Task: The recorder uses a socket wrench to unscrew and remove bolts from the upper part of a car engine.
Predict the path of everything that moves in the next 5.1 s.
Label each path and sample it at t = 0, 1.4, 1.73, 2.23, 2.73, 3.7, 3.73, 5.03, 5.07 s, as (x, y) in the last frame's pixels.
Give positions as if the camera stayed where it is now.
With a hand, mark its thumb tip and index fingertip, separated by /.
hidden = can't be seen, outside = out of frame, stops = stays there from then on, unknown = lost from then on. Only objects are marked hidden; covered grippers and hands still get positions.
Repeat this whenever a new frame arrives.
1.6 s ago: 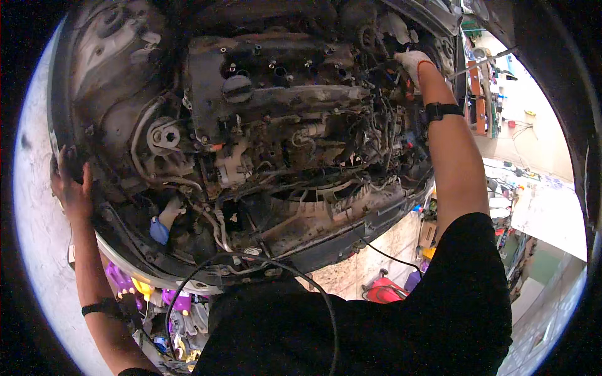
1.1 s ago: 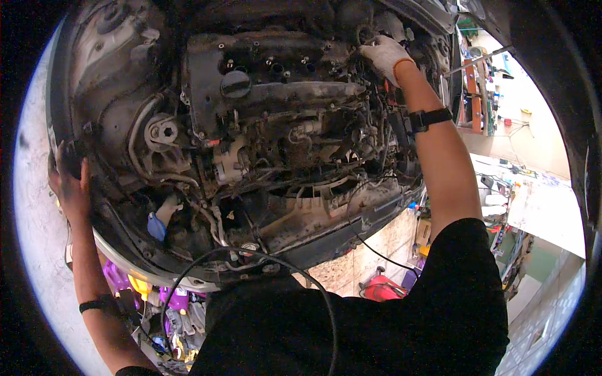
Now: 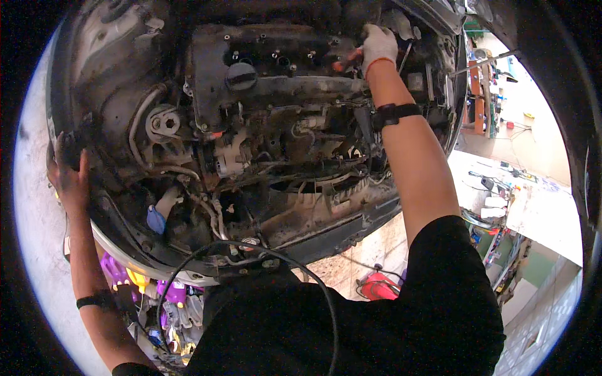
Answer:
ratchet socket wrench with red and black handle: (357, 54) hidden hidden (323, 26) outside hidden hidden (260, 27) (264, 21)
left hand: (77, 150)/(60, 133) (339, 22)/(337, 7) (338, 20)/(332, 9) (258, 51)/(242, 21) (97, 147)/(79, 122) (290, 4)/outside (287, 4)/outside (194, 118)/(181, 77) (200, 109)/(190, 66)
right hand: (370, 25)/(370, 27) (338, 29)/(338, 20) (350, 36)/(340, 25) (348, 32)/(342, 31) (338, 15)/(335, 7) (310, 12)/(309, 8) (309, 12)/(308, 9) (289, 33)/(284, 31) (292, 34)/(287, 31)

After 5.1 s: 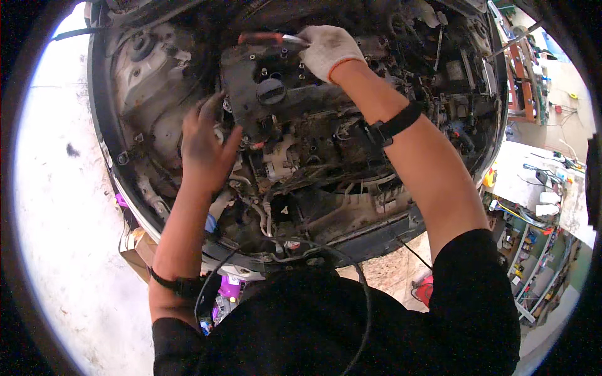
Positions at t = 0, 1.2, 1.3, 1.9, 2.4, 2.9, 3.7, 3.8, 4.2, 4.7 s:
ratchet socket wrench with red and black handle: (280, 38) hidden hidden hidden hidden (305, 15) (248, 11) (251, 10) (252, 12) (256, 12)
left hand: (235, 126)/(219, 92) (259, 23)/(255, 20) (258, 22)/(255, 18) (267, 27)/(261, 23) (252, 77)/(234, 62) (116, 125)/(94, 123) (114, 129)/(96, 120) (114, 129)/(96, 119) (115, 127)/(96, 118) (121, 119)/(99, 116)
right hand: (308, 45)/(305, 42) (282, 45)/(282, 40) (282, 44)/(282, 39) (287, 34)/(290, 30) (278, 41)/(278, 36) (307, 41)/(301, 32) (239, 20)/(243, 22) (243, 21)/(246, 24) (246, 26)/(260, 26) (266, 14)/(277, 16)

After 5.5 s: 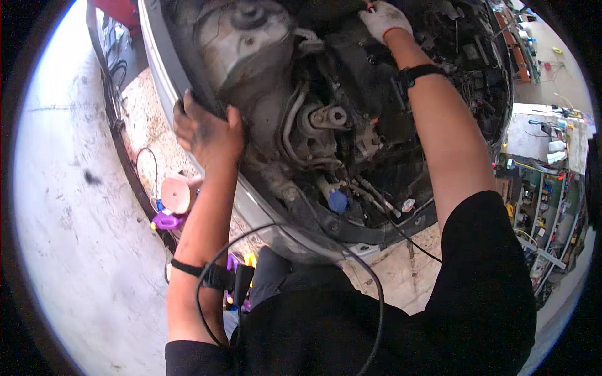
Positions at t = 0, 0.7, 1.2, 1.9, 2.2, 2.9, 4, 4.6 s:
ratchet socket wrench with red and black handle: (369, 6) hidden hidden (352, 32) (363, 47) (377, 50) (353, 47) (354, 28)
left hand: (229, 108)/(183, 93) (356, 5)/outside (361, 14)/(353, 4) (347, 34)/(328, 27) (361, 61)/(356, 44) (364, 81)/(378, 64) (348, 70)/(339, 55) (358, 28)/(379, 21)
right hand: (361, 8)/(370, 4) (366, 18)/(371, 18) (376, 34)/(374, 29) (372, 22)/(382, 15) (372, 28)/(386, 31) (369, 25)/(372, 33) (359, 28)/(363, 33) (356, 39)/(356, 37)

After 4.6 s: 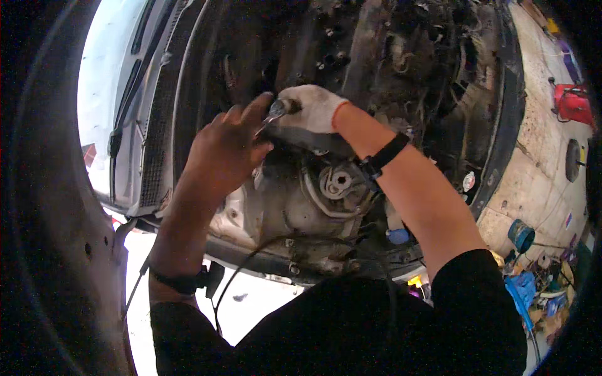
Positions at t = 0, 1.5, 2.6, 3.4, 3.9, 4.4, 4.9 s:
ratchet socket wrench with red and black handle: (261, 129) (247, 91) (283, 60) (256, 85) (241, 101) (239, 103) (238, 106)
left hand: (259, 142)/(259, 105) (234, 73)/(223, 77) (302, 26)/(284, 18) (348, 136)/(337, 113) (220, 85)/(213, 96) (353, 136)/(346, 111) (222, 96)/(211, 105)
right hand: (276, 121)/(276, 109) (286, 116)/(291, 99) (271, 113)/(271, 104) (262, 109)/(268, 105) (275, 106)/(280, 97) (277, 114)/(276, 104) (273, 114)/(278, 97)

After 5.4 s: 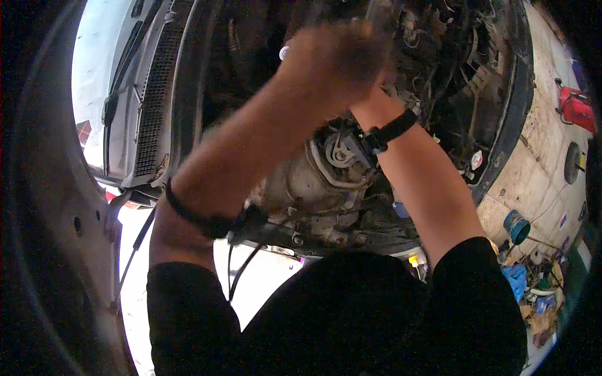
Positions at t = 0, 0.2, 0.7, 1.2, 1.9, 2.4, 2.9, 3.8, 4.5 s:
ratchet socket wrench with red and black handle: (279, 27) (294, 13) (300, 96) (257, 40) (331, 76) (244, 57) (295, 89) (254, 77) hidden
left hand: (375, 71)/(358, 56) outside (319, 151)/(307, 137) (253, 6)/(237, 11) (360, 122)/(333, 97) (230, 47)/(219, 46) (298, 101)/(286, 110) (190, 82)/(159, 69) (193, 77)/(161, 66)
right hand: (284, 69)/(283, 60) (280, 78)/(287, 63) (290, 63)/(288, 57) (281, 85)/(285, 68) (287, 54)/(283, 44) (274, 80)/(284, 63) (298, 77)/(315, 43) (267, 67)/(296, 50) (310, 21)/(308, 27)

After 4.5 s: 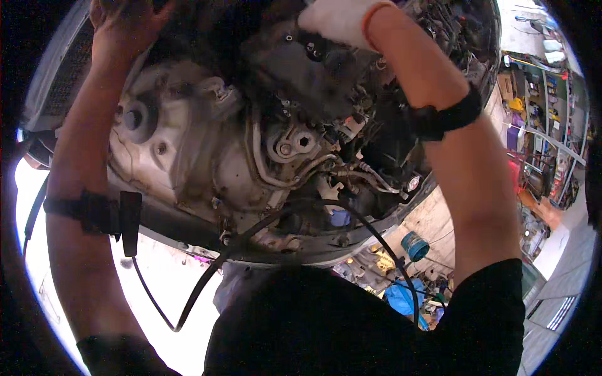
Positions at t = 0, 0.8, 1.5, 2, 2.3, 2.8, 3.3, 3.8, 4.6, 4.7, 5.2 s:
ratchet socket wrench with red and black handle: hidden hidden (268, 58) (402, 33) (275, 35) (395, 32) (277, 49) (309, 17) (374, 9) outside (378, 12)
left hand: outside (169, 6)/outside (170, 7)/outside (171, 6)/outside (173, 4)/outside (165, 7)/outside (166, 8)/outside unknown
right hand: (342, 1)/(327, 5) outside (275, 53)/(279, 25) (346, 31)/(352, 2) (312, 19)/(290, 1) (321, 24)/(314, 8) (288, 22)/outside (318, 14)/outside outside outside outside

